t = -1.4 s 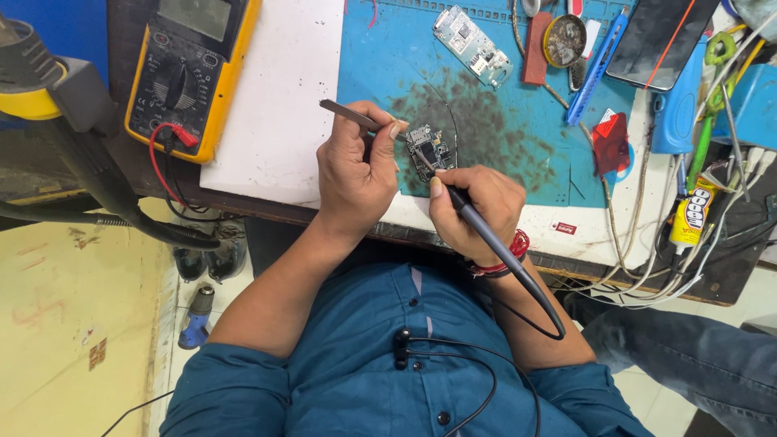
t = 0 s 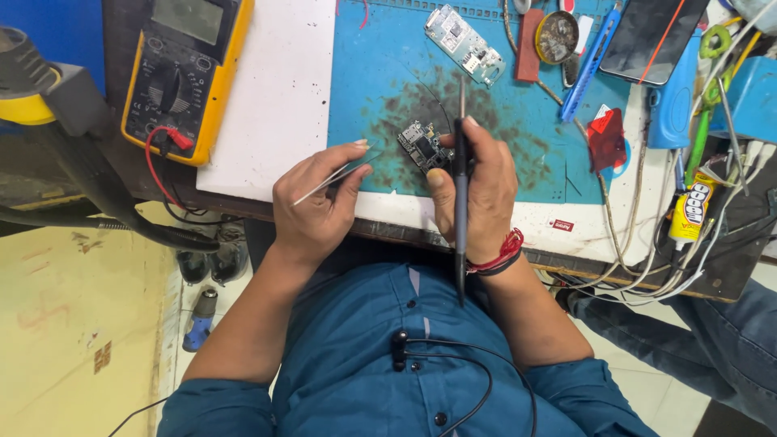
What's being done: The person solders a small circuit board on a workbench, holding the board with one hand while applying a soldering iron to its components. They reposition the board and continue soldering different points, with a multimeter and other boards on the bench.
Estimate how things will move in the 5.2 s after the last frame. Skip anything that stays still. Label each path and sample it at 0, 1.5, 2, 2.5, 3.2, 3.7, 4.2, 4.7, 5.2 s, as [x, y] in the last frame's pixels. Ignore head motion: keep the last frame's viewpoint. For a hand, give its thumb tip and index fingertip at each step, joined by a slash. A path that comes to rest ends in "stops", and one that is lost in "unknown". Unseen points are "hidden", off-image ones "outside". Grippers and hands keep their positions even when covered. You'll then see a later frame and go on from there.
soldering iron: [461, 182] [485, 215] [481, 217] [481, 217] [480, 216] [482, 216] [481, 217] [450, 185] [485, 176]
metal tweezers: [334, 178] [354, 134] stops
left hand: [367, 165]/[359, 147] [396, 137]/[386, 132] stops
right hand: [430, 165]/[463, 124] [438, 174]/[446, 173] [436, 174]/[445, 174] [436, 175]/[444, 175] [436, 175]/[444, 175] [436, 174]/[444, 174] [438, 175]/[446, 176] [426, 173]/[441, 128] [450, 152]/[473, 102]

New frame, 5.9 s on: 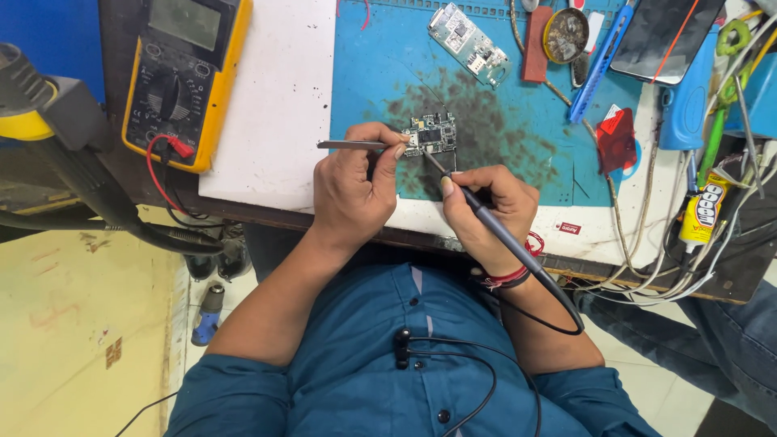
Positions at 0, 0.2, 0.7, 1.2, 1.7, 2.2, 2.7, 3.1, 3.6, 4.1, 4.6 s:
soldering iron: [489, 222] [490, 222] [490, 222] [488, 221] [489, 220] [506, 217] [503, 216] [504, 215] [504, 215] [506, 210] [504, 218]
metal tweezers: [361, 146] [360, 145] [360, 144] [359, 144] [359, 144] [358, 144] [357, 144] [357, 143] [356, 144] [355, 142] [377, 133]
left hand: [400, 144]/[392, 137] [400, 143]/[392, 136] [401, 142]/[393, 137] [400, 142]/[392, 137] [401, 142]/[393, 137] [399, 142]/[391, 136] [400, 143]/[393, 136] [400, 143]/[391, 136] [398, 142]/[390, 137] [397, 140]/[389, 135] [417, 136]/[412, 131]
right hand: [449, 181]/[457, 180] [449, 181]/[457, 180] [449, 181]/[457, 180] [446, 181]/[454, 179] [447, 181]/[454, 178] [467, 177]/[477, 174] [463, 175]/[473, 173] [463, 174]/[474, 172] [464, 173]/[474, 171] [471, 167]/[484, 158] [459, 174]/[472, 169]

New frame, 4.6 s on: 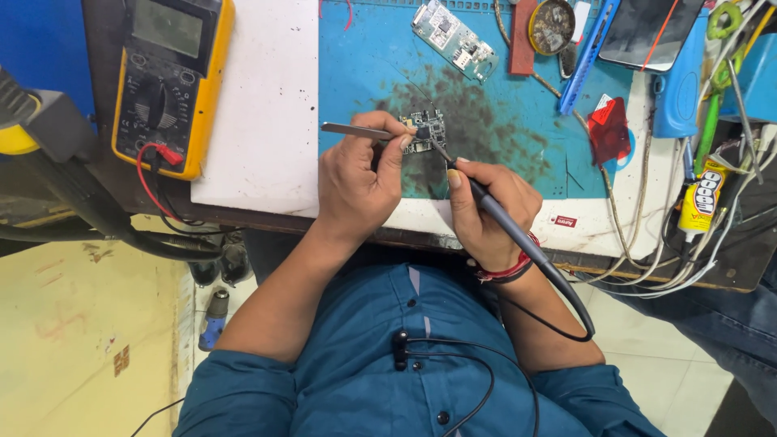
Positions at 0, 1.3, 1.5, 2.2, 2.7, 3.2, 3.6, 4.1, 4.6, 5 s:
small dark circuit board: [421, 130] [421, 130] [421, 130] [421, 129] [421, 131] [418, 148] stops
soldering iron: [498, 212] [497, 211] [497, 211] [497, 210] [470, 202] [487, 190] [508, 200] stops
right hand: [450, 170]/[463, 164] [451, 167]/[462, 162] [451, 167]/[462, 162] [450, 167]/[461, 161] [450, 158]/[455, 139] [456, 163]/[477, 124] [467, 163]/[471, 157] [460, 166]/[466, 164] stops

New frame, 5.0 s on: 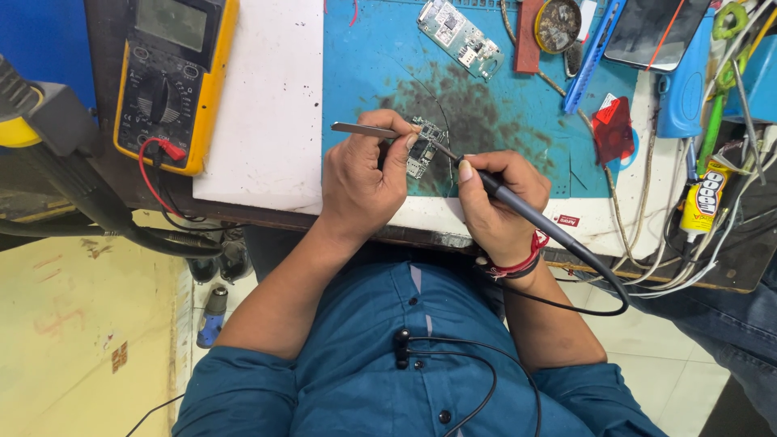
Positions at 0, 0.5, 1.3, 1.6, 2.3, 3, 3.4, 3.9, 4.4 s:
right hand: [464, 163]/[470, 161] [463, 162]/[470, 160] [464, 163]/[471, 161] [461, 164]/[468, 161] [470, 159]/[486, 149] [471, 162]/[479, 164] stops

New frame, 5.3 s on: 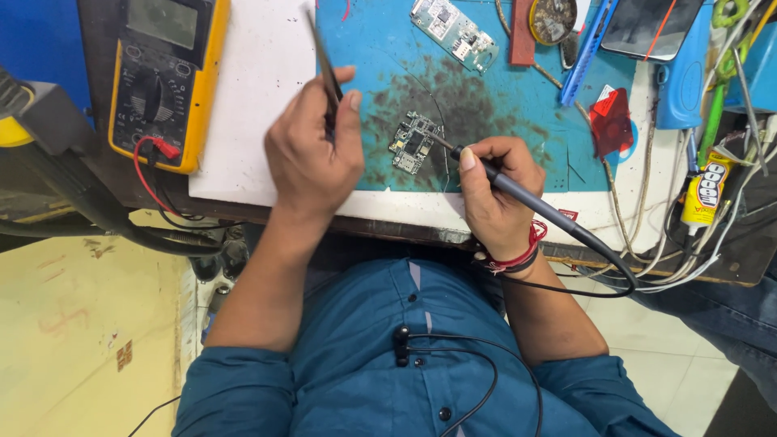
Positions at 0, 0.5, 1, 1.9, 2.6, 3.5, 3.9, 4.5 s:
soldering iron: [512, 188] [512, 188] [511, 192] [519, 190] [503, 209] [504, 208] [505, 199] [477, 228]
metal tweezers: [328, 73] [310, 53] stops
left hand: [355, 94]/[348, 79] [424, 173]/[414, 138] [423, 174]/[418, 145] [419, 171]/[421, 142] [397, 170]/[417, 142] [398, 169]/[418, 146] [399, 172]/[416, 140] [419, 196]/[417, 149]
right hand: [465, 153]/[474, 152] [467, 152]/[472, 153] [465, 155]/[472, 157] [476, 152]/[480, 147] [459, 168]/[469, 169] [457, 167]/[467, 167] [459, 159]/[470, 153] [445, 184]/[456, 179]

